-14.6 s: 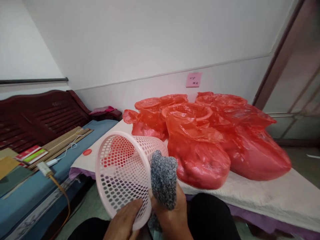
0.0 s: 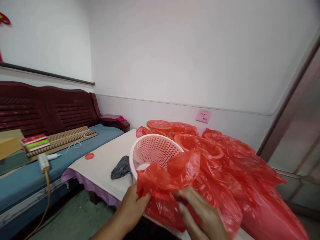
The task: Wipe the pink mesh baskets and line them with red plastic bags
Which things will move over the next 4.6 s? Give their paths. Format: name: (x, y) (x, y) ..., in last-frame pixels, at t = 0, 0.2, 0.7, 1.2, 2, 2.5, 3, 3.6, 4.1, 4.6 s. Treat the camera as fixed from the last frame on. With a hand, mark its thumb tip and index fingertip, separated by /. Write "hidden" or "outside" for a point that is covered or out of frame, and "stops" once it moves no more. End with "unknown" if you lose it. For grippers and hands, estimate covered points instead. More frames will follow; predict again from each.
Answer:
pink mesh basket: (155, 163) (159, 163) (154, 165) (155, 168) (154, 166) (158, 165) (158, 164) (153, 172) (154, 174) (158, 170)
red plastic bag: (167, 185) (173, 193) (164, 176) (160, 168) (155, 177) (152, 176) (150, 175) (155, 161) (162, 158) (161, 166)
left hand: (152, 187)/(154, 188) (156, 197)/(160, 198) (147, 172)/(152, 175) (136, 164)/(139, 170) (172, 186)/(169, 184) unknown
right hand: (173, 198)/(170, 197) (170, 169)/(171, 172) (153, 176)/(153, 166) (164, 197)/(160, 198) (158, 205)/(157, 207) (159, 210)/(159, 209) (161, 206)/(160, 205) (168, 184)/(166, 189) (165, 168)/(167, 172) (158, 195)/(163, 199)

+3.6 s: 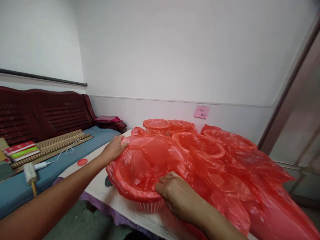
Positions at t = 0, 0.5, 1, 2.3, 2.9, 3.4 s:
pink mesh basket: (147, 179) (148, 182) (153, 177) (154, 188) (152, 194) (151, 194)
red plastic bag: (149, 167) (156, 162) (156, 172) (156, 191) stops
right hand: (164, 193)/(163, 200) (160, 174)/(162, 179) (152, 209)/(159, 214) (171, 144)/(172, 149) stops

